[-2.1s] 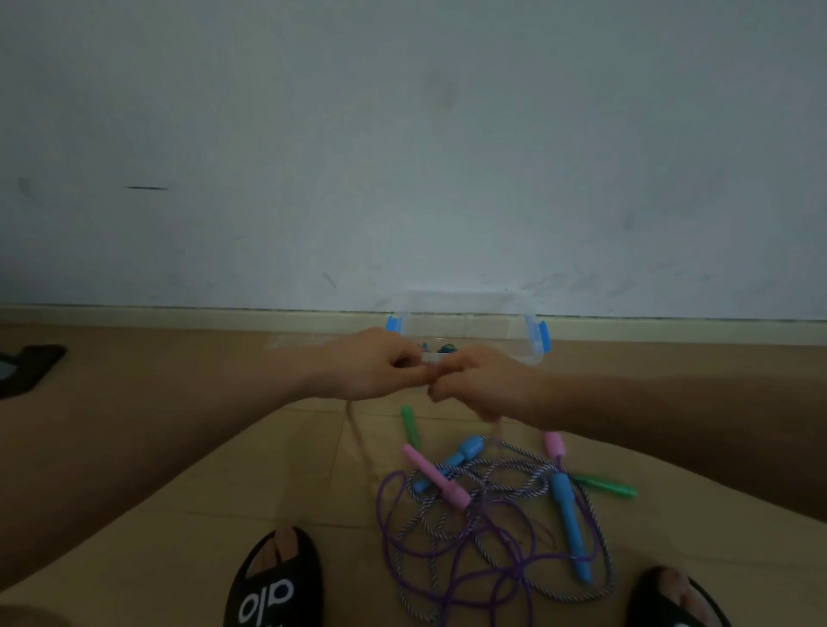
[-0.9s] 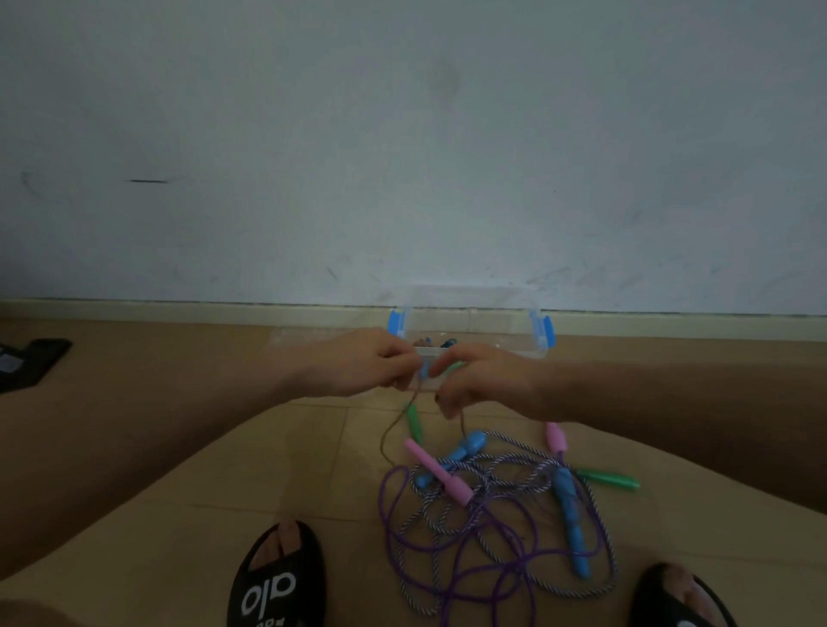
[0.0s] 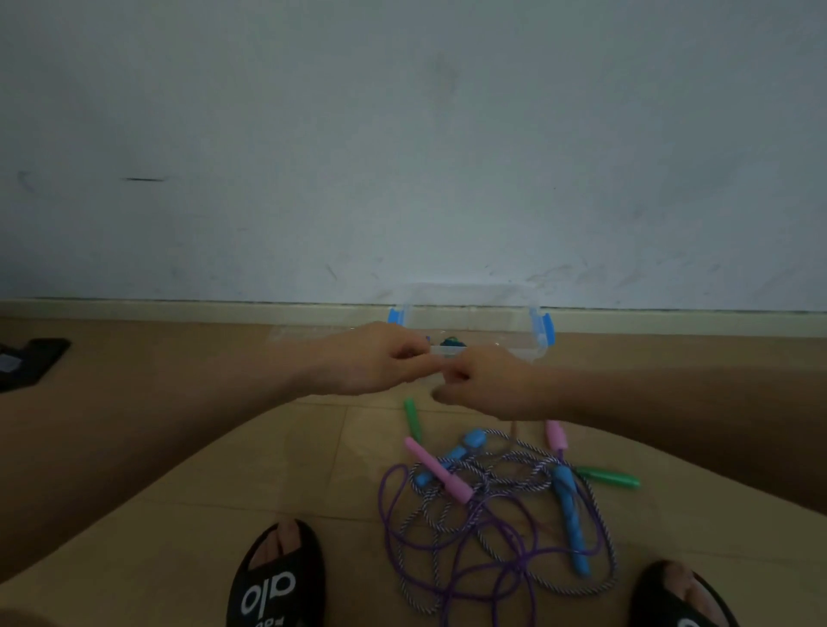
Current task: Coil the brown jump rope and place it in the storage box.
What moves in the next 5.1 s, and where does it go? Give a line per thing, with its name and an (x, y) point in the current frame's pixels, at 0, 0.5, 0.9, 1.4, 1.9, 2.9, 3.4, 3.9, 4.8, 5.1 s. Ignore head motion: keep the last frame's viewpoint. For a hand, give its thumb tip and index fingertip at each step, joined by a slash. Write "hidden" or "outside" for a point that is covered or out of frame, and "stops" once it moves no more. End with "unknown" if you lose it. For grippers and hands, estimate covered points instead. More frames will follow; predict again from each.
brown jump rope with green handles: (437, 375) (417, 363) (423, 339) (434, 351) (419, 388) (469, 420) (457, 387) (443, 365) (419, 341) (422, 334)
left hand: (451, 355)/(414, 376) (408, 416)/(421, 359) (356, 329)/(342, 349) (428, 342)/(398, 365) (441, 333)/(442, 349) (430, 343)/(411, 335) (492, 402)/(472, 408) (443, 391)/(434, 375) (429, 351)/(407, 345) (421, 336)/(402, 334)
right hand: (435, 386)/(458, 394) (421, 349)/(444, 384) (469, 334)/(496, 365) (442, 308)/(452, 352) (423, 296)/(429, 341) (433, 341)/(446, 347) (452, 300)/(467, 302) (458, 296)/(467, 301) (430, 311)/(449, 344) (435, 303)/(444, 336)

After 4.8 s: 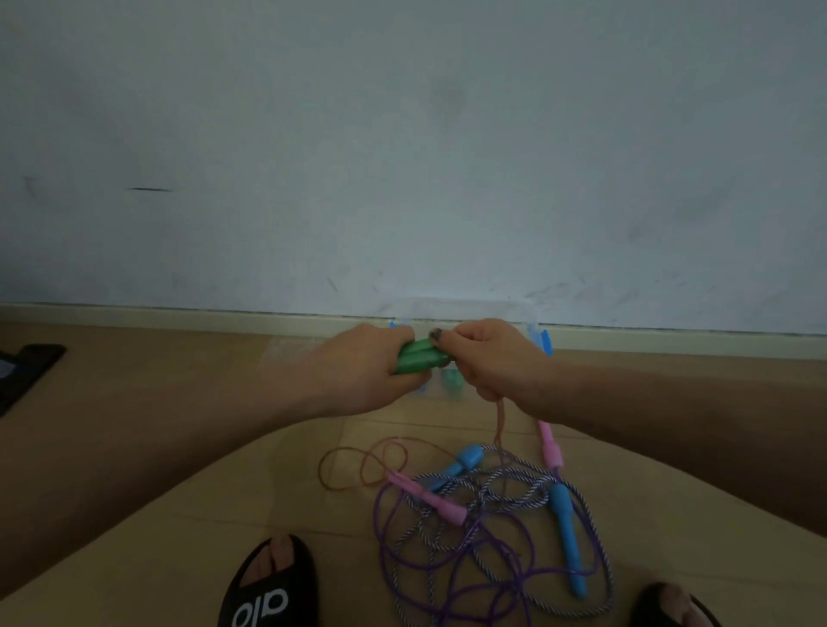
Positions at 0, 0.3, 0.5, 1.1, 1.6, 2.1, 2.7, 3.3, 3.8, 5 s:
brown jump rope with green handles: (421, 357) (424, 350) (420, 329) (412, 364) (478, 383) (403, 318) (412, 368) (450, 366) (402, 354) (425, 323)
left hand: (431, 367)/(409, 360) (423, 352)/(404, 349) (422, 339)/(405, 354) (440, 382)/(408, 355) (494, 399)/(465, 366) (423, 318)/(394, 330) (430, 389)/(414, 362) (439, 368)/(446, 344) (381, 357)/(376, 354) (415, 336)/(407, 339)
right hand: (432, 327)/(450, 360) (438, 319)/(446, 353) (465, 307)/(462, 340) (421, 366)/(430, 385) (437, 314)/(456, 328) (438, 352)/(428, 387) (424, 363)/(443, 393) (435, 332)/(457, 365) (409, 366)/(451, 404) (433, 362)/(456, 408)

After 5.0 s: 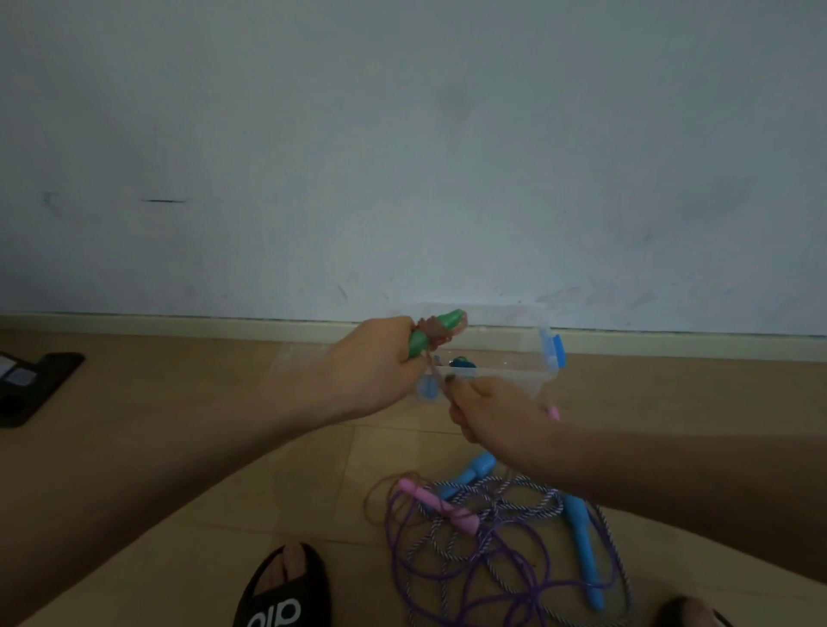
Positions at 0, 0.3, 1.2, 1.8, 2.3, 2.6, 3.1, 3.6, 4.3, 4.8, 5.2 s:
brown jump rope with green handles: (434, 332) (413, 378) (453, 386) (464, 406) (423, 369) (432, 383) (471, 358) (417, 406) (453, 361) (425, 402) (440, 337)
left hand: (425, 346)/(416, 348) (401, 376)/(397, 365) (437, 380)/(431, 364) (449, 403)/(462, 376) (391, 365)/(390, 349) (399, 373)/(405, 353) (450, 362)/(435, 353) (394, 397)/(403, 395) (438, 376)/(422, 360) (397, 404)/(399, 378) (434, 368)/(439, 347)
right hand: (444, 372)/(467, 419) (412, 360)/(452, 402) (440, 365)/(463, 389) (444, 387)/(459, 414) (413, 385)/(420, 430) (412, 331)/(458, 366) (453, 369)/(465, 387) (405, 353)/(454, 388) (436, 362)/(457, 422) (420, 329)/(471, 357) (436, 364)/(464, 411)

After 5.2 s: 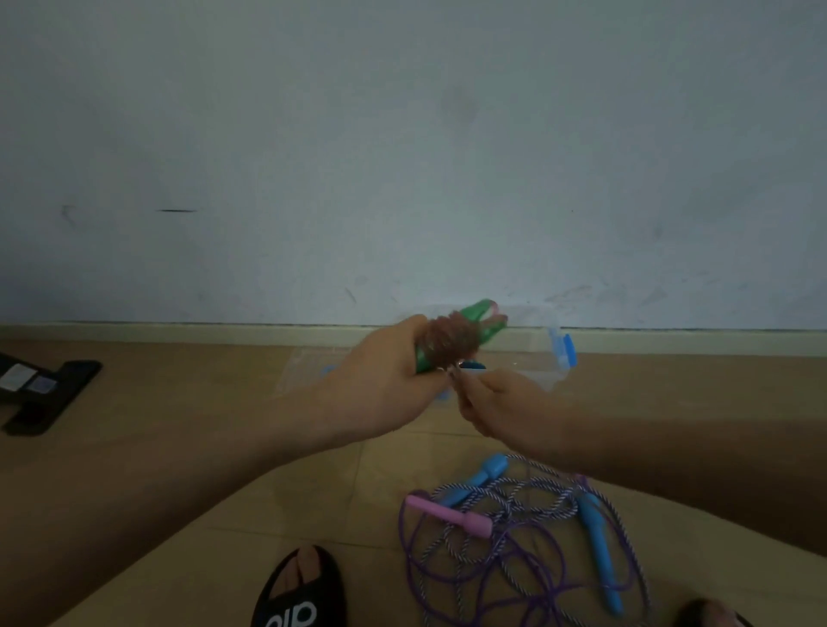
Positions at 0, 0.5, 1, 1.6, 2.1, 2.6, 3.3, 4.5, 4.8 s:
brown jump rope with green handles: (450, 339) (439, 420) (418, 339) (444, 423) (453, 387) (448, 365) (438, 372) stops
left hand: (445, 370)/(449, 349) (417, 431)/(427, 415) (416, 381)/(415, 379) (421, 437)/(444, 412) (491, 405)/(459, 380) (452, 330)/(448, 363) (438, 340)/(437, 366) (441, 331)/(440, 362) (442, 330)/(449, 364)
right hand: (447, 366)/(476, 412) (418, 336)/(477, 359) (456, 373)/(488, 412) (427, 368)/(448, 408) (445, 344)/(454, 379) (453, 329)/(468, 364) (468, 352)/(451, 352) (460, 344)/(457, 343) (464, 339)/(460, 340)

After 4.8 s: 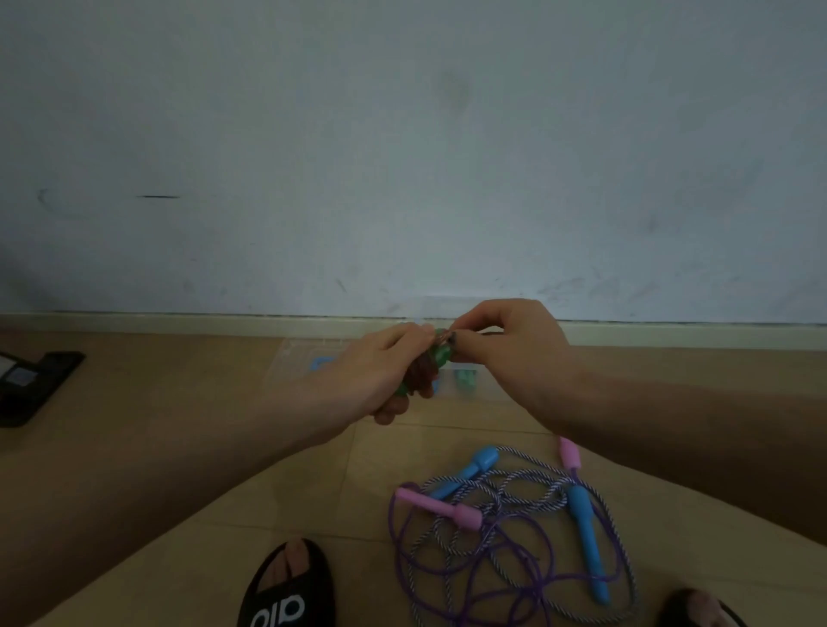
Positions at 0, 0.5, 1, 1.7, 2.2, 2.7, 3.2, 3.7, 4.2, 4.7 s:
brown jump rope with green handles: (425, 366) (426, 361) (429, 361) (435, 359) (436, 360) (439, 358) (440, 357) (435, 358) (450, 356) (465, 316)
left hand: (432, 322)/(440, 357) (432, 320)/(441, 347) (433, 320)/(441, 354) (436, 317)/(447, 353) (438, 321)/(443, 356) (443, 314)/(452, 342) (453, 304)/(451, 349) (438, 316)/(445, 353) (459, 312)/(452, 342) (473, 286)/(481, 306)
right hand: (455, 331)/(450, 332) (452, 333)/(454, 328) (454, 335)/(451, 334) (455, 331)/(449, 323) (454, 330)/(456, 329) (458, 324)/(453, 324) (464, 328)/(449, 325) (454, 328)/(446, 318) (463, 336)/(458, 325) (486, 305)/(482, 314)

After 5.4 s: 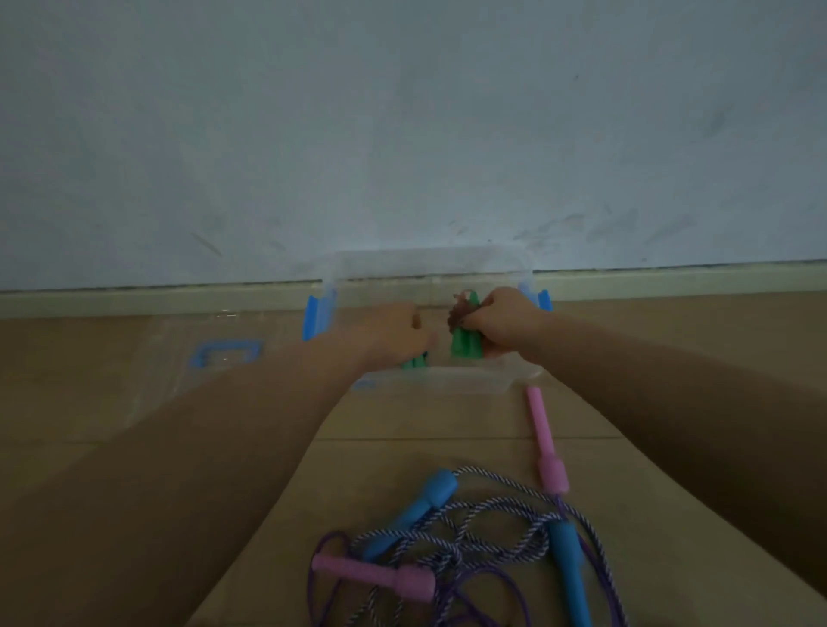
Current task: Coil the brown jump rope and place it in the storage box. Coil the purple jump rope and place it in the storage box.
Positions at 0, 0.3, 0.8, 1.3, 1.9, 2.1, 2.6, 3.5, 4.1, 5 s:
brown jump rope with green handles: (465, 323) (449, 343) (455, 345) (458, 352) stops
purple jump rope with pink handles: (433, 584) (433, 584) (433, 584) (433, 584) (433, 584) (433, 584) outside (455, 624) outside outside
left hand: (435, 333)/(420, 341) (463, 370)/(430, 366) (460, 354)/(424, 355) (395, 486)/(380, 471) (444, 518)/(425, 482) (446, 531)/(422, 478) (392, 568)/(400, 543) (418, 591)/(396, 581) outside/(400, 617) outside/(261, 577)
right hand: (454, 323)/(468, 326) (438, 338)/(449, 347) (462, 300)/(464, 284) (473, 527)/(469, 502) (540, 530)/(531, 495) (540, 504)/(526, 475) (499, 590)/(479, 553) (551, 483)/(539, 442) outside/(398, 600) outside

